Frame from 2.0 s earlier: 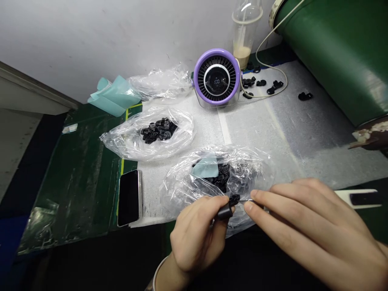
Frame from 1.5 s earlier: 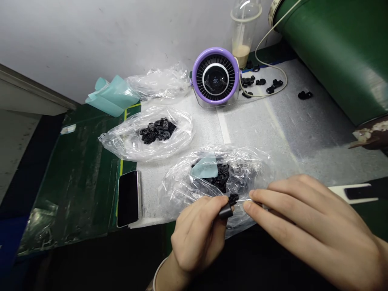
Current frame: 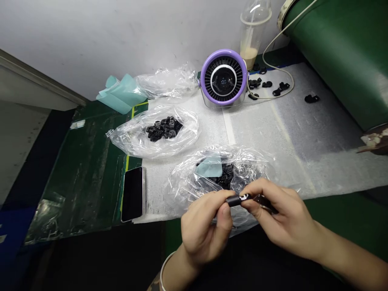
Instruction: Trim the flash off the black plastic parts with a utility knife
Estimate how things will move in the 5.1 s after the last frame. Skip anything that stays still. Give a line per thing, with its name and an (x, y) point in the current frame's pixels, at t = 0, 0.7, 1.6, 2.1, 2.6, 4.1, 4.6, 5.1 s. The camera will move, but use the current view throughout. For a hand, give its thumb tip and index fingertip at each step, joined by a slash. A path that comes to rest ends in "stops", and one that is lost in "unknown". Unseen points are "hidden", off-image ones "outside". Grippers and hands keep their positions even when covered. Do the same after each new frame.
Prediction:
utility knife with white and black handle: (267, 204) (259, 210) (263, 196) (276, 178) (273, 185) (285, 195) (289, 197) (296, 199)
black plastic part: (237, 200) (236, 207) (234, 197) hidden hidden hidden hidden hidden
black plastic part: hidden hidden hidden hidden (228, 170) (231, 204) (232, 206) (234, 206)
left hand: (227, 205)/(236, 195) (224, 202)/(237, 202) (237, 212)/(233, 197) (196, 164)/(202, 162) (227, 173)/(228, 165) (236, 205)/(235, 204) (233, 204)/(235, 206) (234, 204)/(239, 206)
right hand: (245, 200)/(244, 207) (255, 200)/(240, 202) (245, 195)/(238, 195) (261, 177)/(259, 174) (260, 182)/(252, 182) (244, 211)/(247, 210) (251, 206)/(248, 213) (255, 207)/(256, 222)

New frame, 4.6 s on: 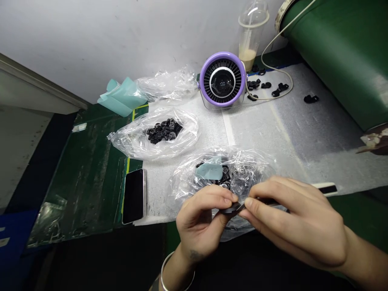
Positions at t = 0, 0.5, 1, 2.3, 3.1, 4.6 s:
utility knife with white and black handle: (288, 199) (294, 201) (255, 195) (323, 183) (320, 181) hidden
black plastic part: (232, 208) (233, 208) (230, 200) (236, 198) (242, 202) (209, 212)
left hand: (232, 206)/(234, 208) (233, 206)/(238, 208) (232, 207)/(228, 189) (233, 210)/(241, 182) (236, 216)/(246, 189) (216, 216)/(217, 211)
right hand: (250, 208)/(247, 215) (254, 208)/(255, 224) (254, 208)/(257, 203) (259, 207)/(256, 214) (259, 211)/(265, 223) unknown

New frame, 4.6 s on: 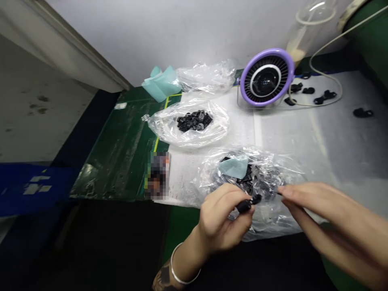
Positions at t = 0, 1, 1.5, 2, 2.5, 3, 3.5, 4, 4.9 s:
utility knife with white and black handle: hidden (315, 195) (308, 212) (331, 207) (359, 201) (368, 200) (370, 200) (377, 200) (285, 196)
black plastic part: (248, 204) (269, 214) (267, 203) (252, 202) (253, 200) (259, 201) (263, 203) (264, 204) (256, 198)
left hand: (255, 209)/(258, 205) (257, 216)/(272, 211) (272, 215)/(274, 198) (243, 209)/(246, 193) (243, 211)/(247, 194) (248, 212)/(254, 196) (250, 215)/(258, 199) (250, 215)/(261, 199) (246, 212)/(252, 187)

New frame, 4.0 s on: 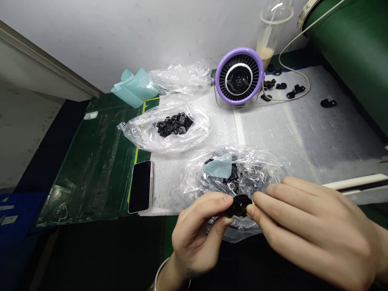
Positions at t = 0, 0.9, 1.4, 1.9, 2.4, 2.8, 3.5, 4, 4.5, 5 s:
utility knife with white and black handle: (333, 188) (258, 195) (291, 194) (336, 192) (279, 203) (273, 198) (270, 208) (271, 207) (300, 213) outside
black plastic part: (240, 206) (232, 201) (231, 211) (232, 209) (240, 212) (239, 207) (233, 207) (233, 212) (230, 218) hidden
left hand: (230, 219)/(234, 203) (226, 216)/(225, 192) (224, 210)/(232, 207) (226, 210)/(234, 207) (239, 211)/(243, 215) (228, 213)/(239, 201) (226, 204)/(238, 204) (223, 203)/(230, 211) (208, 190)/(206, 181) (176, 142)/(173, 145)
right hand: (264, 232)/(253, 227) (266, 210)/(261, 204) (279, 211)/(253, 204) (287, 232)/(253, 213) (246, 208)/(243, 203) (241, 201)/(244, 207) (244, 202)/(241, 205) (241, 209)/(245, 213) (267, 226)/(275, 226) outside

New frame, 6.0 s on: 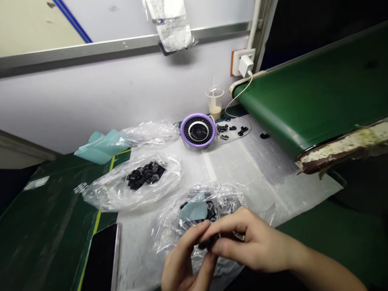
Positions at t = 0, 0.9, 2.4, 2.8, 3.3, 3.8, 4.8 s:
utility knife with white and black handle: (238, 235) (229, 233) (251, 221) (254, 221) (254, 222) (258, 221) (264, 203)
black plastic part: (209, 241) (192, 261) (194, 250) (198, 247) (200, 246) (202, 244) (203, 239)
left hand: (207, 243)/(201, 225) (195, 271)/(198, 234) (204, 253)/(210, 249) (205, 250)/(212, 248) (207, 250)/(212, 245) (208, 249)/(213, 247) (215, 260)/(212, 230)
right hand: (209, 254)/(193, 252) (216, 251)/(206, 243) (221, 250)/(228, 262) (222, 246)/(233, 263) (221, 245)/(228, 257) (222, 243)/(234, 260) (226, 241)/(239, 253)

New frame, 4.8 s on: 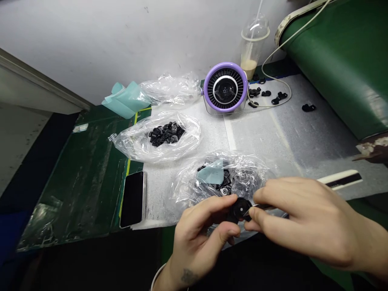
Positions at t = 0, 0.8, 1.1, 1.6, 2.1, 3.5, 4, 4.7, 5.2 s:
utility knife with white and black handle: (318, 185) (316, 180) (320, 180) (280, 202) (306, 209) (273, 200) (264, 211) (257, 219) (256, 223)
black plastic part: (239, 210) (242, 210) (244, 213) (239, 211) (231, 213) (229, 219) (232, 213) (231, 213) (231, 216)
left hand: (238, 228)/(239, 199) (241, 226)/(243, 199) (243, 230)/(248, 202) (231, 220)/(237, 200) (220, 214)/(227, 206) (220, 221)/(226, 213) (223, 215)/(233, 204) (224, 218)/(234, 207) (224, 223)/(233, 213)
right hand: (254, 214)/(265, 227) (252, 213)/(276, 231) (255, 218)/(277, 235) (268, 212)/(258, 197) (286, 233)/(250, 221) (262, 198)/(248, 178) (237, 210)/(240, 218) (248, 209)/(237, 215) (247, 211)/(238, 217)

